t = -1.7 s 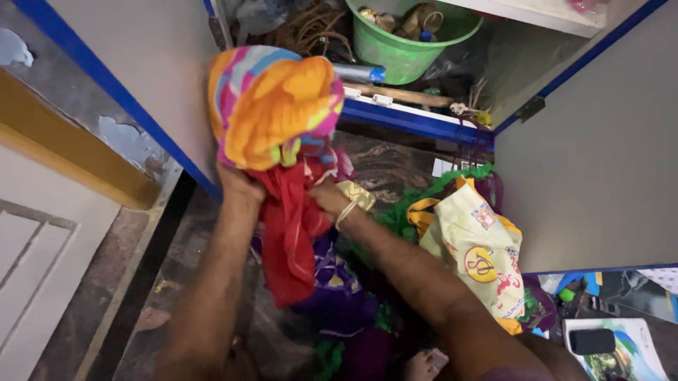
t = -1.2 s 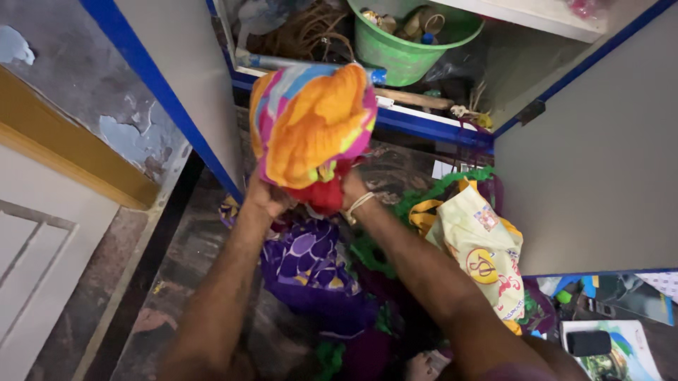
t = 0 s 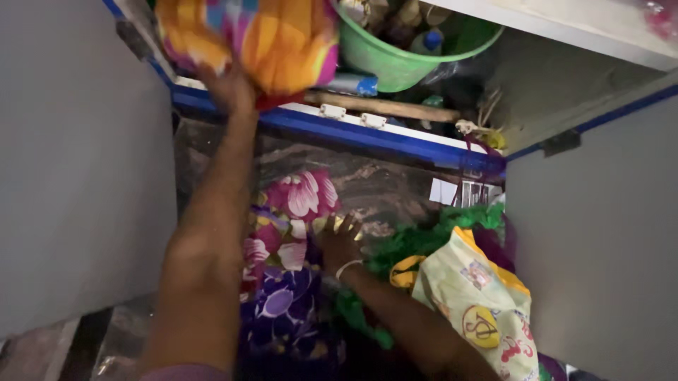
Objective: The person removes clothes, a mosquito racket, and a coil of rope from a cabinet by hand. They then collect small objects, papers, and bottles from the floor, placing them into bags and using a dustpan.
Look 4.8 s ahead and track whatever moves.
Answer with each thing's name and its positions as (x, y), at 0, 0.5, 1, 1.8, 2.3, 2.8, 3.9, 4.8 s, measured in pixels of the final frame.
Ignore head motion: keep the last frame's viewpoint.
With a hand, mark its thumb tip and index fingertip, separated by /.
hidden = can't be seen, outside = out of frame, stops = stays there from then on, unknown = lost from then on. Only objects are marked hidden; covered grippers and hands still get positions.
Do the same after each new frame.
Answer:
orange multicoloured and red cloth bundle: (254, 42) (250, 16) (233, 39) (199, 148) stops
purple patterned and pink floral cloth bundle: (284, 286) (284, 286) (284, 286) (285, 326) (284, 308) (280, 265) (317, 177) (275, 136)
grey cabinet door with blue edge: (85, 169) (85, 169) (85, 169) (85, 169) (85, 169) (85, 169) (85, 169) (7, 144)
left hand: (229, 46)/(213, 39) (308, 58)/(273, 10) (297, 25)/outside (262, 170)/(230, 121) (259, 175)/(231, 139) (306, 230)/(314, 184) (194, 148)/(193, 138) (187, 153)/(119, 135)
right hand: (328, 249)/(328, 225) (318, 263)/(332, 228) (320, 267)/(333, 227) (267, 282)/(275, 215) (279, 231)/(278, 208) (333, 178)/(328, 138) (330, 178)/(342, 149) (291, 120)/(310, 81)

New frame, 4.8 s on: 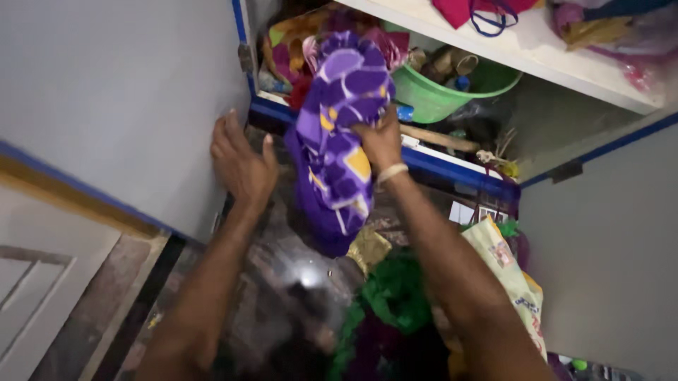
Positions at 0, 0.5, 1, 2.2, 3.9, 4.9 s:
orange multicoloured and red cloth bundle: (288, 55) (288, 55) (288, 55) (349, 29) (352, 47) (337, 40)
purple patterned and pink floral cloth bundle: (341, 132) (282, 54) (286, 68) (286, 41) (340, 25) hidden
grey cabinet door with blue edge: (127, 106) (116, 106) (158, 126) stops
left hand: (269, 135)/(228, 110) (262, 154)/(247, 126) (288, 129)/(271, 91) (287, 72)/(282, 54) (320, 15)/(308, 22) (335, 67)/(327, 35)
right hand: (352, 124)/(372, 97) (283, 60)/outside (294, 21)/(296, 17) (318, 83)/(331, 47) (318, 94)/(331, 63) (353, 79)/(368, 43)

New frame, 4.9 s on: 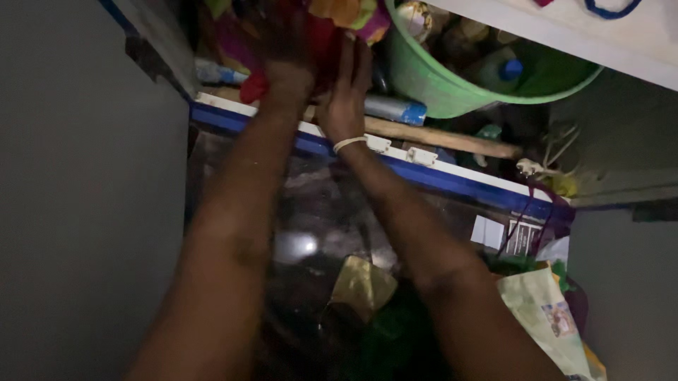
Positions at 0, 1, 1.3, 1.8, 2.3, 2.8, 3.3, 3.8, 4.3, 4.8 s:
orange multicoloured and red cloth bundle: (302, 32) (277, 82) stops
small gold drawstring pouch: (363, 287) (363, 287) (363, 287) (363, 287) (333, 307) (336, 261) (337, 305) (342, 307) (333, 367) (363, 313)
left hand: (311, 58)/(293, 11) (319, 249)/(304, 227) (312, 261)/(293, 234) (270, 274)/(264, 265) (305, 302)/(304, 285) (302, 280)/(307, 261) (296, 304)/(301, 293) (289, 318)/(299, 303) (329, 352)/(326, 330) (313, 317)/(314, 299)
right hand: (334, 87)/(350, 36) (338, 131)/(339, 87) (363, 284)/(341, 259) (373, 310)/(380, 290) (348, 329)/(360, 308) (364, 267)/(362, 257) (362, 334)/(357, 310) (367, 321)/(369, 292) (360, 339)/(353, 311) (403, 279)/(409, 276)

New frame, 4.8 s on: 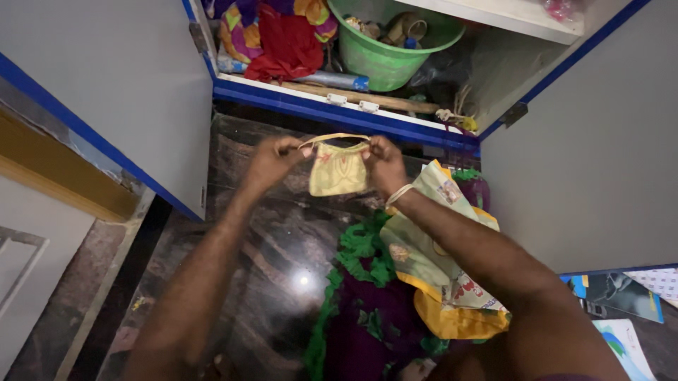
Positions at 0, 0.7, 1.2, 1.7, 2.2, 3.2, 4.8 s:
small gold drawstring pouch: (339, 169) (322, 179) (327, 171) (402, 103) (424, 94) stops
cream and yellow printed tote bag: (443, 252) (443, 252) (443, 252) (443, 252) (443, 252) (460, 267) (491, 116)
purple dress with green flowers: (369, 305) (369, 305) (369, 305) (369, 305) (369, 305) (369, 305) (330, 237)
left hand: (308, 153)/(308, 150) (314, 159)/(311, 152) (314, 156)/(304, 144) (310, 163)/(297, 142) (311, 181)/(304, 162) (383, 243)/(377, 217) (365, 274)/(377, 252)
right hand: (363, 152)/(366, 148) (342, 173)/(342, 167) (350, 167)/(347, 144) (420, 113)/(424, 103) (418, 119)/(413, 119) (448, 203)/(450, 187) (563, 99)/(563, 88)

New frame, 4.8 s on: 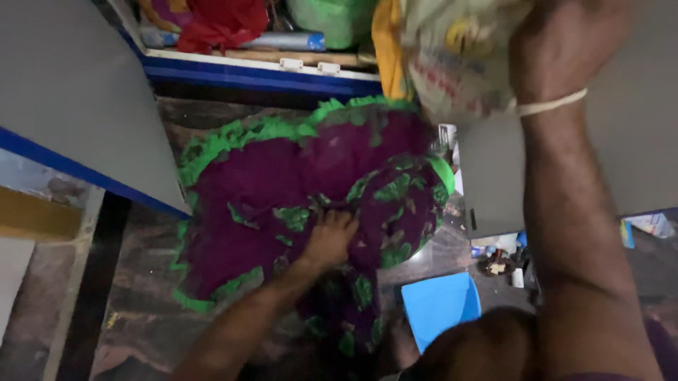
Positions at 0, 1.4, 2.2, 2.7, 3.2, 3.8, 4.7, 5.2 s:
cream and yellow printed tote bag: (456, 53) (456, 284) stops
purple dress with green flowers: (312, 206) (253, 140) (357, 70) (258, 101) (295, 143) (361, 133) (382, 162) (335, 111)
left hand: (349, 241)/(358, 218) (141, 126)/(116, 78) (131, 87)/(78, 37) (260, 147)/(213, 89) (263, 170)/(255, 126) (154, 56)/outside (371, 178)/(366, 122) (295, 84)/(276, 45)
right hand: (538, 21)/(537, 8) (350, 147)/(351, 12) outside (358, 62)/(337, 51) (368, 44)/(350, 47) outside (397, 23)/(366, 10) outside

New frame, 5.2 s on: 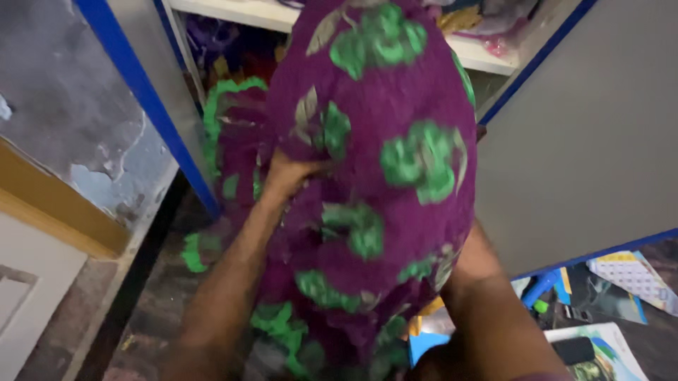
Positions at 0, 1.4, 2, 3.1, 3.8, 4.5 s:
purple dress with green flowers: (355, 185) (303, 188) (307, 184) (326, 129) (304, 92) (243, 101)
left hand: (326, 166)/(314, 139) (294, 162)/(287, 148) (292, 155)/(290, 152) (265, 127)/(276, 123) (195, 103)/(229, 87) (214, 130)/(227, 112)
right hand: (400, 81)/(377, 77) (309, 186)/(314, 141) (313, 174)/(310, 145) (311, 205)/(291, 208) (337, 111)/(317, 106) (279, 112)/(282, 103)

